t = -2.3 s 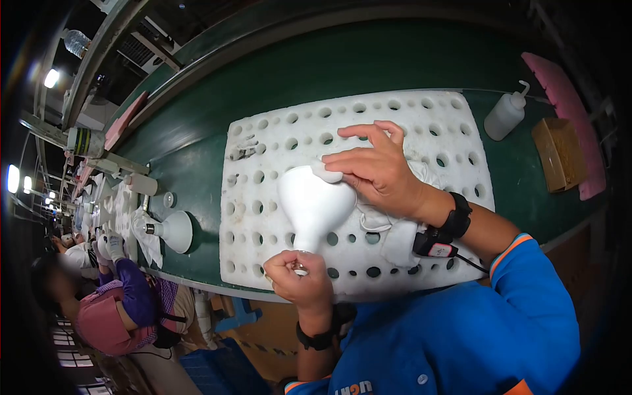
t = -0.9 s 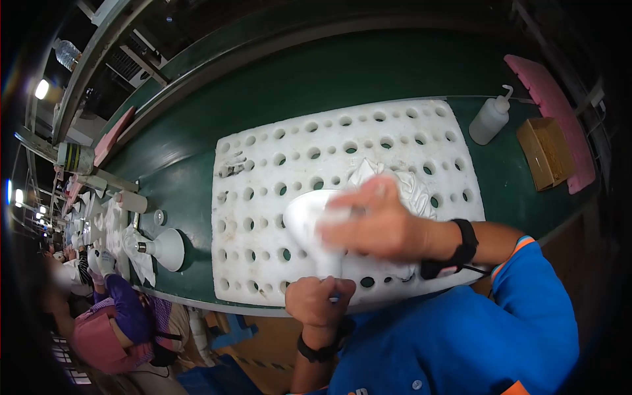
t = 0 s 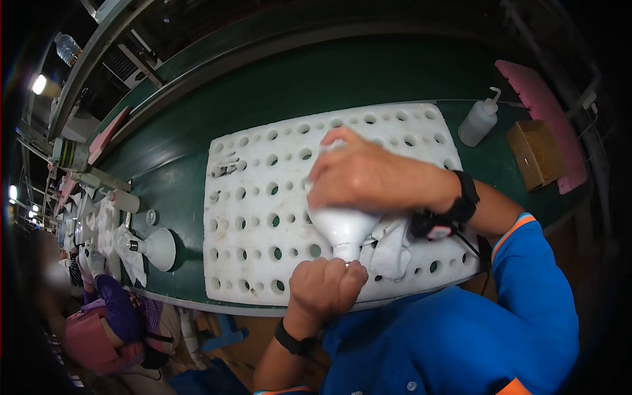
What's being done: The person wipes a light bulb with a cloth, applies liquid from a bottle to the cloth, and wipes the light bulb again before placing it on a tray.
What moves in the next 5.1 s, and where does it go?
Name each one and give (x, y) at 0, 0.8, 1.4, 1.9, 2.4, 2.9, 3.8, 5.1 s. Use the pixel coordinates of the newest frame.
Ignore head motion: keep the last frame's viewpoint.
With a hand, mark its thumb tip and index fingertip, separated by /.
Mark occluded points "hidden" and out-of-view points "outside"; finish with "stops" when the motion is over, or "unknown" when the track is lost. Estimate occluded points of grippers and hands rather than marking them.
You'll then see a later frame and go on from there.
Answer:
white reflector light bulb: (345, 225) (353, 211) (310, 204) (292, 195) (297, 212) (305, 211) (303, 236) (325, 227)
white wiping cloth: (390, 245) (390, 245) (390, 245) (390, 245) (390, 245) (390, 245) (325, 189) (350, 197)
small white sponge pad: hidden (338, 183) (339, 155) (290, 228) hidden hidden (462, 138) (462, 138)
left hand: (355, 262)/(351, 272) (369, 256)/(366, 264) (275, 245)/(271, 245) (268, 244)/(272, 245) (273, 234)/(265, 237) (257, 245)/(257, 243) (291, 255)/(288, 257) (303, 278)/(289, 272)
right hand: (339, 202)/(320, 207) (352, 175)/(336, 175) (342, 177)/(331, 177) (317, 222)/(304, 219) (446, 133)/(441, 124) (468, 142)/(456, 122) (290, 200)/(284, 192) (318, 208)/(310, 202)

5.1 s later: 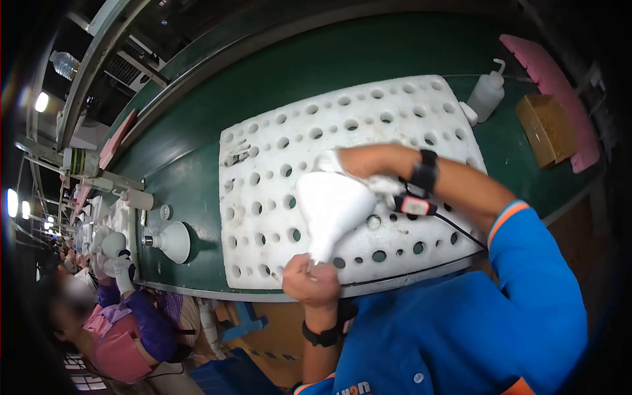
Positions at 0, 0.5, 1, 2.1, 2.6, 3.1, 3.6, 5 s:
white reflector light bulb: (332, 207) (327, 199) (334, 199) (337, 200) (343, 201) (308, 203) (321, 203) (376, 190)
white wiping cloth: (355, 176) (368, 157) (363, 148) (380, 176) (343, 165) (354, 155) (333, 176) (429, 194)
left hand: (312, 260)/(298, 254) (312, 250)/(299, 252) (321, 252)/(309, 253) (327, 253)/(315, 254) (338, 256)/(325, 256) (297, 255)/(285, 257) (315, 255)/(304, 254) (345, 225)/(334, 223)
right hand: (326, 190)/(318, 184) (364, 140)/(350, 127) (369, 139)/(351, 124) (360, 160)/(345, 155) (332, 160)/(327, 166) (359, 136)/(342, 128) (320, 155)/(315, 159) (428, 174)/(407, 142)

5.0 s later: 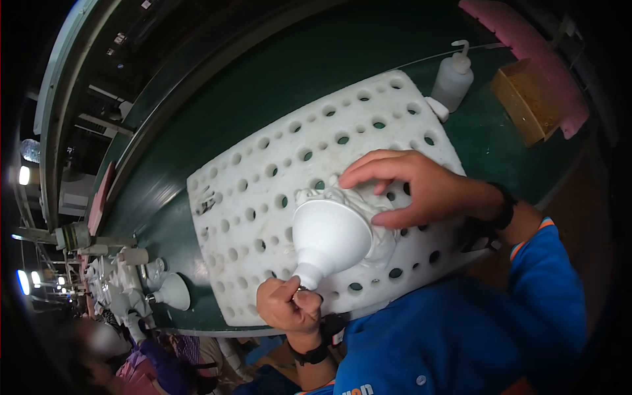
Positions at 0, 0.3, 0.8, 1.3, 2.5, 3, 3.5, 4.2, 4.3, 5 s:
white reflector light bulb: (328, 240) (320, 241) (329, 245) (334, 243) (286, 259) (304, 255) (317, 243) (304, 244) (298, 244) (304, 240)
small white sponge pad: (437, 109) (437, 109) (437, 109) (437, 109) (437, 109) (437, 109) (433, 97) (362, 152) (400, 103) (432, 107)
left hand: (299, 285)/(290, 282) (301, 292)/(293, 287) (299, 296)/(291, 287) (304, 289)/(298, 285) (261, 310)/(256, 303) (267, 313)/(265, 302) (287, 296)/(281, 291) (270, 297)/(269, 292) (263, 297)/(264, 293) (274, 295)/(271, 292)
right hand: (379, 221)/(348, 187) (340, 244)/(305, 211) (342, 237)/(313, 213) (344, 231)/(315, 218) (400, 245)/(360, 246) (462, 141)/(454, 120) (449, 109)/(441, 93) (377, 156)/(365, 154) (416, 109)/(406, 99) (411, 191)/(396, 168)

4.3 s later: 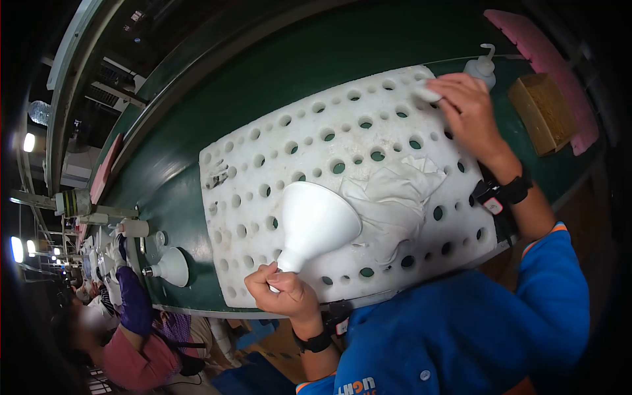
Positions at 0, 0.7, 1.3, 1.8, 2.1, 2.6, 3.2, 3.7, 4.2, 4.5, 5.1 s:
white reflector light bulb: (316, 220) (323, 216) (317, 285) (309, 246) (304, 225) (301, 217) (319, 254) (354, 212) (361, 238) (342, 222) (316, 232)
white wiping cloth: (391, 204) (391, 204) (317, 244) (300, 247) (316, 179) (304, 165) (296, 202) (341, 151) (355, 153) (348, 159) (321, 182)
small white sponge pad: (428, 94) (456, 102) stops
left hand: (273, 272)/(274, 269) (286, 270)/(282, 268) (319, 270)/(316, 271) (282, 260)/(275, 261) (268, 281)/(270, 277) (287, 273)/(269, 271) (320, 264)/(309, 269) (356, 271)/(346, 274) (369, 269)/(361, 270) (340, 277)/(334, 279) (283, 284)/(279, 284)
right hand: (442, 101)/(434, 90) (433, 177)/(422, 153) (347, 233)/(318, 232) (322, 256)/(298, 249) (311, 199)/(305, 197) (312, 189)/(299, 181) (296, 222)/(299, 216) (360, 165)/(347, 147) (364, 225)/(338, 210) (373, 166)/(353, 162) (327, 179)/(318, 181)

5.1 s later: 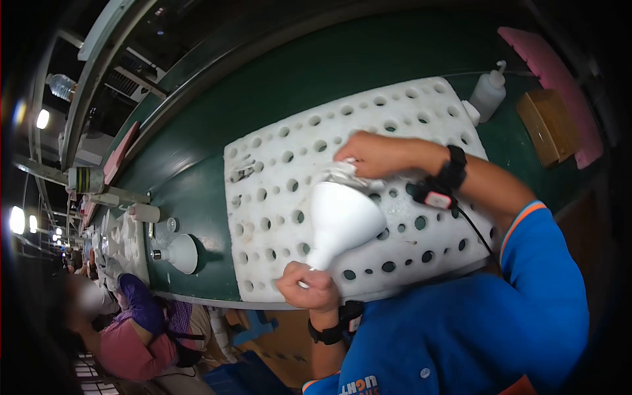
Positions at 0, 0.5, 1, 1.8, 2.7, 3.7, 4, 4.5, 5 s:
white reflector light bulb: (342, 219) (294, 247) (318, 217) (317, 218) (319, 223) (322, 223) (327, 220) (342, 239) (263, 267)
white wiping cloth: (348, 176) (392, 231) (392, 231) (392, 231) (392, 231) (392, 231) (392, 231) (392, 231) (359, 212)
left hand: (306, 267)/(302, 268) (275, 243)/(288, 232) (270, 241)/(283, 246) (270, 225)/(280, 235) (266, 255)/(272, 247) (274, 249)/(283, 249) (289, 263)/(288, 256) (295, 270)/(296, 261) (263, 276)/(276, 268)
right hand: (353, 174)/(344, 175) (344, 258)/(291, 211) (355, 232)/(309, 185) (352, 231)/(299, 190) (347, 221)/(311, 174) (354, 233)/(306, 189) (355, 219)/(305, 178) (345, 206)/(317, 200) (359, 198)/(343, 203)

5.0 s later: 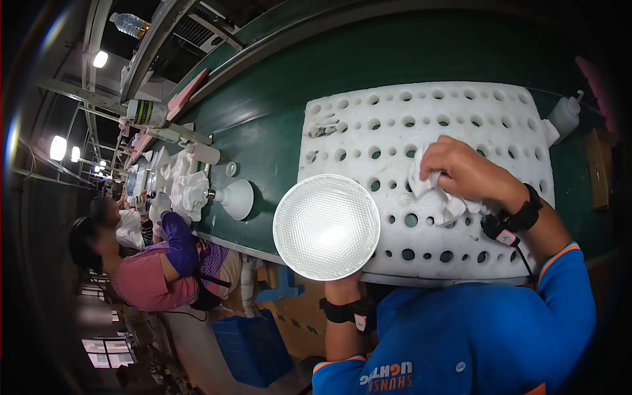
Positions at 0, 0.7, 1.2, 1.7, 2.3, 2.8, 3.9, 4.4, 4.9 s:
white reflector light bulb: (327, 227) (371, 185) (370, 184) (375, 186) (389, 138) (383, 156) (412, 55) stops
white reflector light bulb: (234, 198) (234, 198) (234, 198) (234, 198) (234, 198) (234, 198) (234, 198) (239, 203) (300, 186)
white wiping cloth: (441, 193) (433, 198) (433, 198) (433, 198) (433, 198) (433, 198) (405, 192) (425, 212) (454, 206)
left hand: (324, 236)/(339, 231) (353, 214)/(337, 211) (345, 216)/(336, 202) (333, 186)/(350, 171) (336, 204)/(333, 197) (365, 206)/(365, 202) (210, 215)/(194, 213) (220, 207)/(210, 206) (251, 218)/(267, 212)
right hand: (443, 180)/(428, 180) (419, 211)/(397, 150) (417, 201)/(396, 160) (365, 196)/(350, 166) (423, 97)/(411, 94) (408, 120)/(397, 104) (446, 228)/(423, 197) (460, 235)/(446, 216) (488, 211)/(482, 173)

